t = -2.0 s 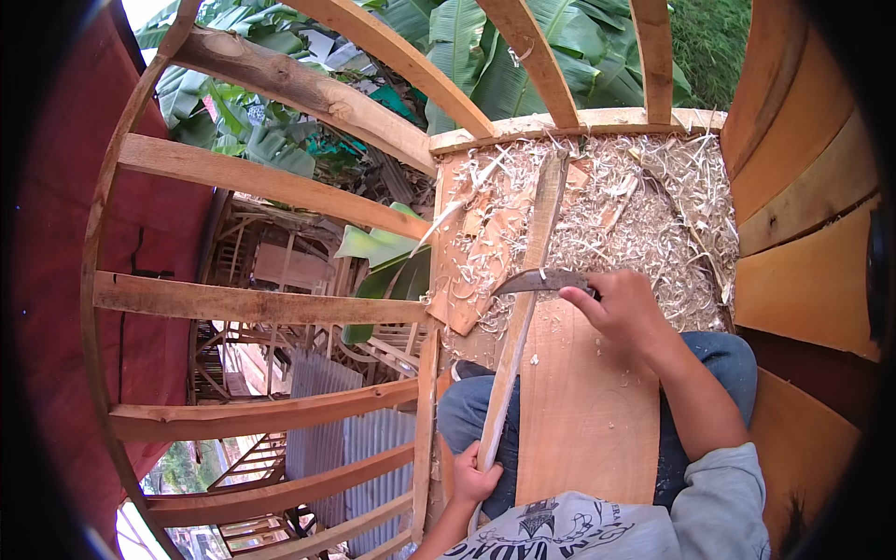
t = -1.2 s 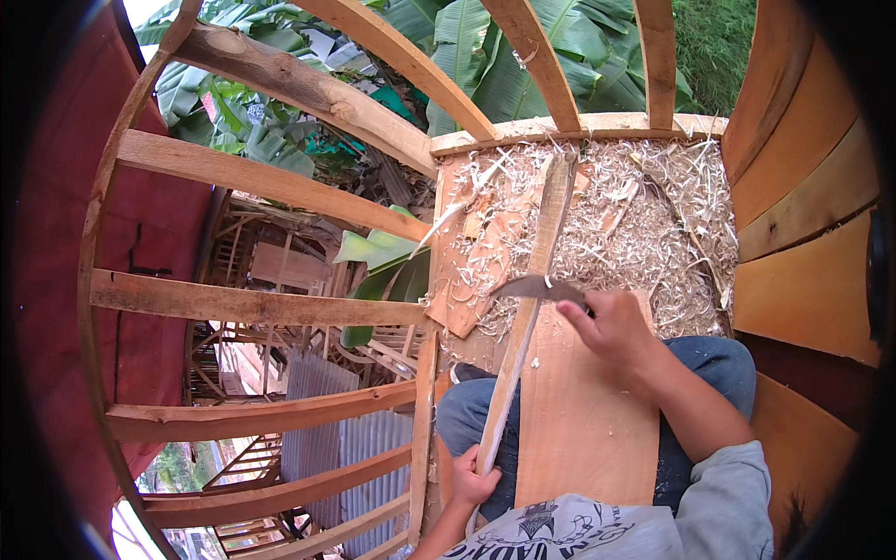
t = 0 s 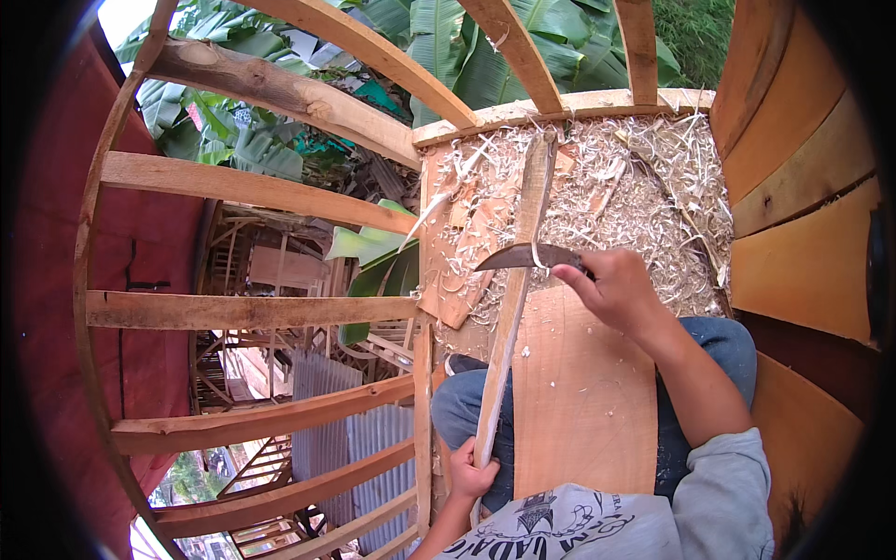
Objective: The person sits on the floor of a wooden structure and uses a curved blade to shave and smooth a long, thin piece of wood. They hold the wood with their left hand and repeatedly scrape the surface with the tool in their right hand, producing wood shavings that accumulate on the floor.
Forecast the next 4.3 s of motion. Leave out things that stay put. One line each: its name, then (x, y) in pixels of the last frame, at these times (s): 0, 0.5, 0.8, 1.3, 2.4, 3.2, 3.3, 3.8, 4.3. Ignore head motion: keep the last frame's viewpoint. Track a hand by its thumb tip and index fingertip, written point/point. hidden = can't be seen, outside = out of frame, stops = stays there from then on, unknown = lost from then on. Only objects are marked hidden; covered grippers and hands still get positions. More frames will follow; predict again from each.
curved knife with dark handle: (542, 255) (498, 365) (503, 344) (548, 242) (551, 249) (532, 331) (544, 275) (560, 232) (518, 368)
right hand: (555, 272)/(583, 285) (517, 374)/(549, 358) (515, 356)/(550, 345) (555, 265)/(574, 282) (562, 285)/(580, 294) (555, 344)/(575, 337) (555, 314)/(572, 314) (561, 284)/(577, 297) (551, 371)/(556, 359)

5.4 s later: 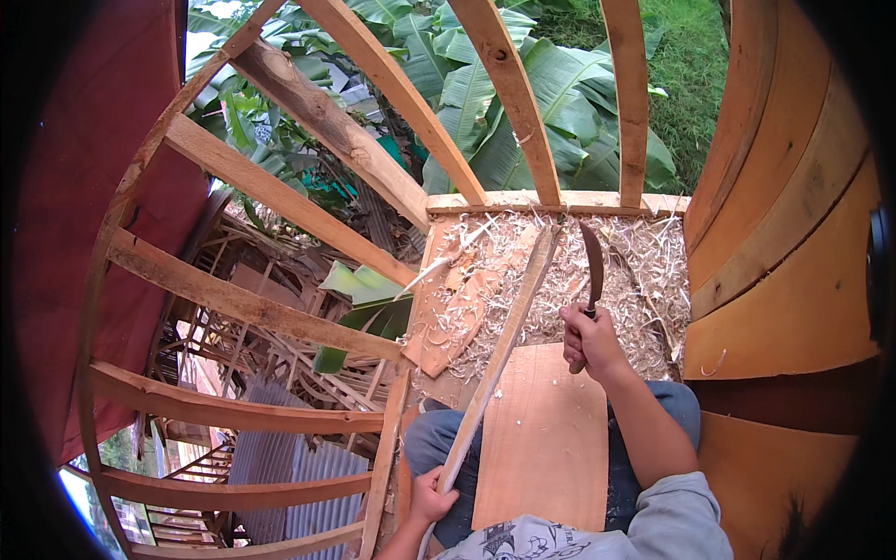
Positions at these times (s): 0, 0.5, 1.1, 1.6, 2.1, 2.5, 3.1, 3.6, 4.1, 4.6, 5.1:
curved knife with dark handle: (596, 279) (592, 267) (576, 291) (586, 321) (620, 302) (653, 308) (651, 336) (543, 395) (543, 377) (614, 314) (570, 302)
long thin wooden strip: (500, 356) (510, 352) (514, 357) (504, 368) (483, 424) (482, 429) (508, 393) (522, 371) (523, 376) stops
left hand: (456, 489)/(457, 477) (462, 486)/(458, 474) (476, 476)/(470, 461) (477, 475)/(468, 466) (470, 493)/(464, 477) (472, 501)/(461, 486) (482, 491)/(465, 488) stops
right hand: (563, 307)/(579, 324) (589, 294)/(597, 306) (581, 317)/(595, 314) (588, 350)/(604, 343) (607, 337)/(615, 344) (621, 336)/(615, 355) (622, 359)/(624, 359) (541, 411)/(568, 413) (544, 388)/(584, 388) (609, 336)/(633, 359) (566, 316)/(613, 332)

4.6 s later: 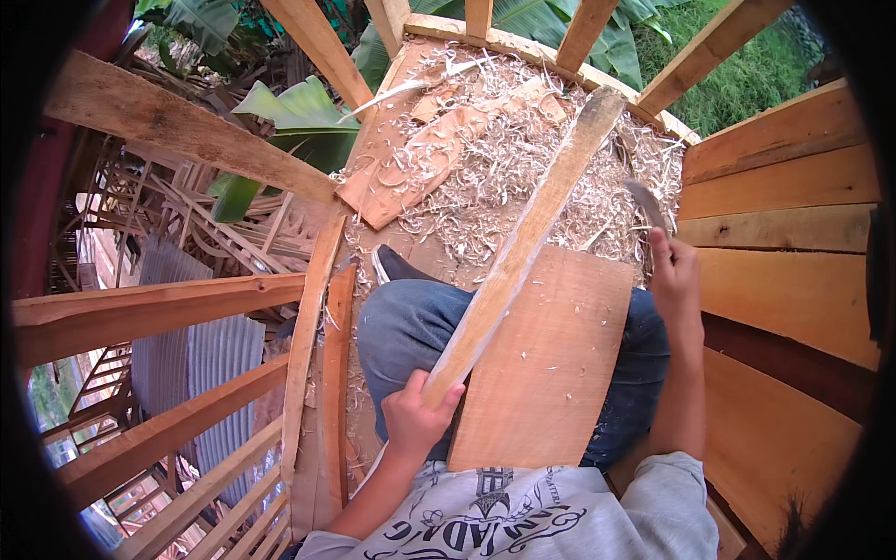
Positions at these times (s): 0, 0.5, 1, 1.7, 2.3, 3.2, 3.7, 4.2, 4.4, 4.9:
curved knife with dark handle: (651, 210) (595, 177) (544, 261) (685, 126) (582, 155) (629, 108) (549, 204) (646, 134) (651, 163) (605, 146)
long thin wooden strip: (522, 245) (513, 251) (518, 241) (520, 244) (504, 252) (512, 248) (503, 244) (513, 241) (494, 232) (466, 217)
left hand: (462, 385)/(433, 390) (459, 386)/(435, 389) (454, 387)/(432, 389) (462, 386)/(435, 390) (460, 385)/(437, 389) (461, 389)/(436, 390) (457, 390)/(434, 392) (455, 391)/(429, 397) (446, 390)/(423, 398) (426, 380)/(411, 391)
right hand: (648, 232)/(653, 264) (596, 190)/(628, 226) (544, 274)/(588, 284) (685, 145)/(689, 195) (586, 164)/(625, 208) (628, 129)/(659, 169) (564, 203)/(609, 234) (651, 149)/(666, 196) (647, 177)/(650, 221) (616, 170)/(606, 198)

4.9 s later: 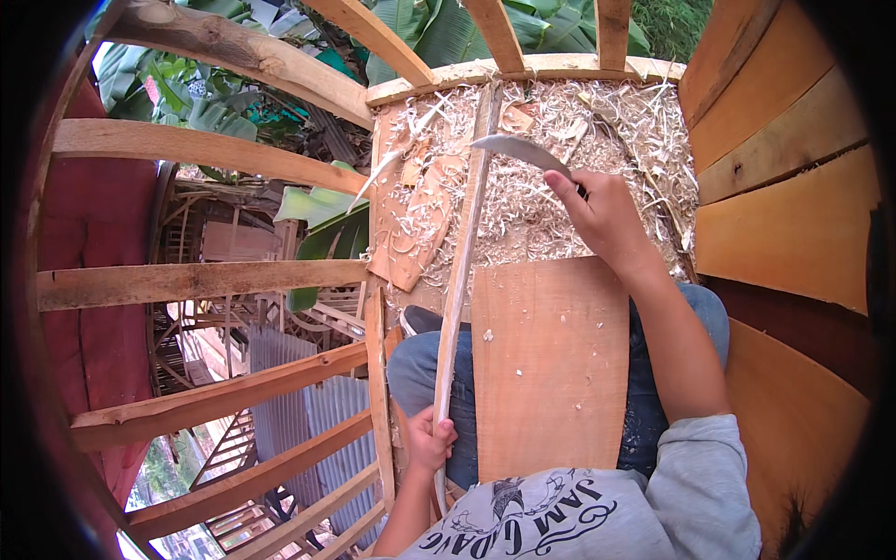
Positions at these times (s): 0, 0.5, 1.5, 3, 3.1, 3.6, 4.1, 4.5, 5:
curved knife with dark handle: (535, 155) (475, 259) (498, 186) (485, 208) (506, 170) (499, 186) (508, 184) stops
long thin wooden strip: (461, 266) (446, 270) (454, 265) (452, 265) (459, 260) (451, 269) (438, 260) (475, 263) (465, 262)
right hand: (548, 178)/(568, 203) (496, 272)/(536, 269) (512, 219)/(542, 229) (506, 234)/(530, 229) (513, 207)/(538, 210) (510, 210)/(535, 218) (522, 238)/(544, 245) (531, 241)/(550, 255) (528, 234)/(546, 241)

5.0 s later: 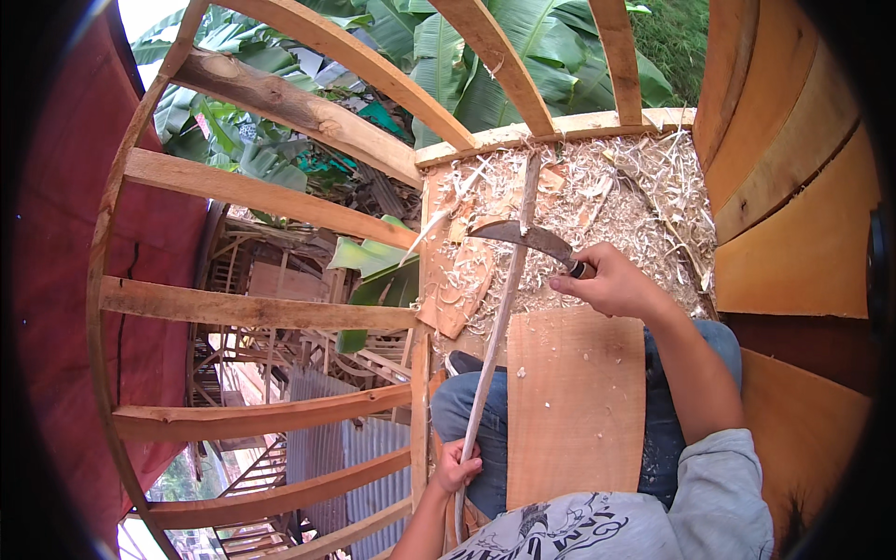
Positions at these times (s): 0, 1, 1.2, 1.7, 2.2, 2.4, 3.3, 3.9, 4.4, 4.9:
curved knife with dark handle: (538, 239) (533, 249) (510, 328) (542, 232) (514, 336) (544, 246) (554, 225) (555, 226) (543, 246) (556, 227)
right hand: (554, 283)/(570, 290) (553, 282)/(567, 281) (538, 340)/(556, 332) (557, 269)/(567, 271) (548, 338)/(562, 329) (559, 303)/(575, 299) (566, 262)/(580, 263) (578, 262)/(587, 250) (571, 292)/(576, 279) (568, 287)/(573, 271)

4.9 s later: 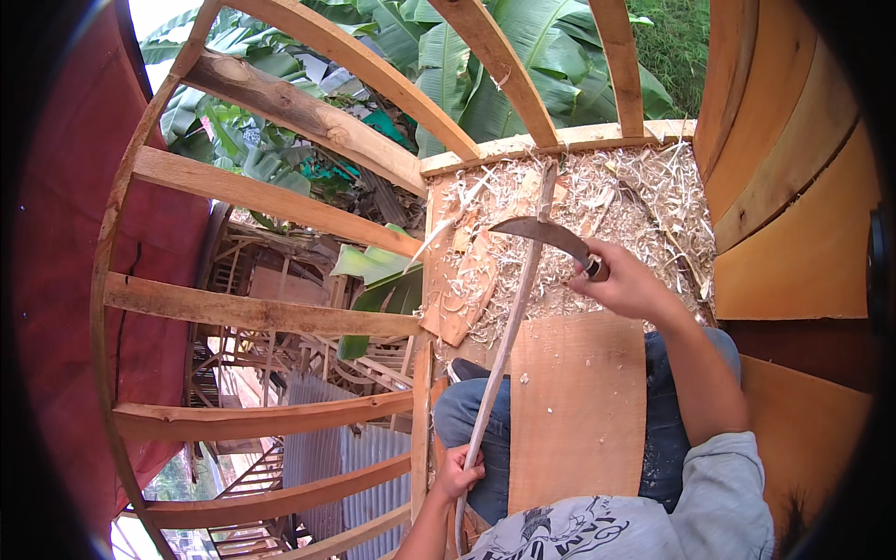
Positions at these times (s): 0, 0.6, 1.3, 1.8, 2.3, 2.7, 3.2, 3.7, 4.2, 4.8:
curved knife with dark handle: (559, 237) (560, 228) (531, 281) (600, 199) (582, 250) (620, 242) (632, 245) (641, 265) (607, 301) (571, 289)
long thin wooden strip: (515, 316) (515, 315) (513, 321) (516, 316) (486, 334) (475, 386) (514, 403) (526, 376) (541, 366) (543, 360)
left hand: (483, 469)/(475, 467) (484, 468)/(475, 466) (478, 472)/(472, 467) (477, 470)/(474, 464) (476, 467)/(477, 461) (468, 477)/(475, 473) (475, 494)/(487, 499) (476, 470)/(490, 489) (485, 467)/(484, 487) (486, 466)/(483, 483)
right hand: (571, 295)/(576, 280) (574, 281)/(571, 267) (555, 321)/(549, 306) (596, 252)/(600, 241) (609, 287)/(609, 281) (624, 287)/(623, 283) (630, 295)/(631, 289) (647, 309)/(650, 298) (603, 355)/(604, 339) (582, 337)/(589, 322)

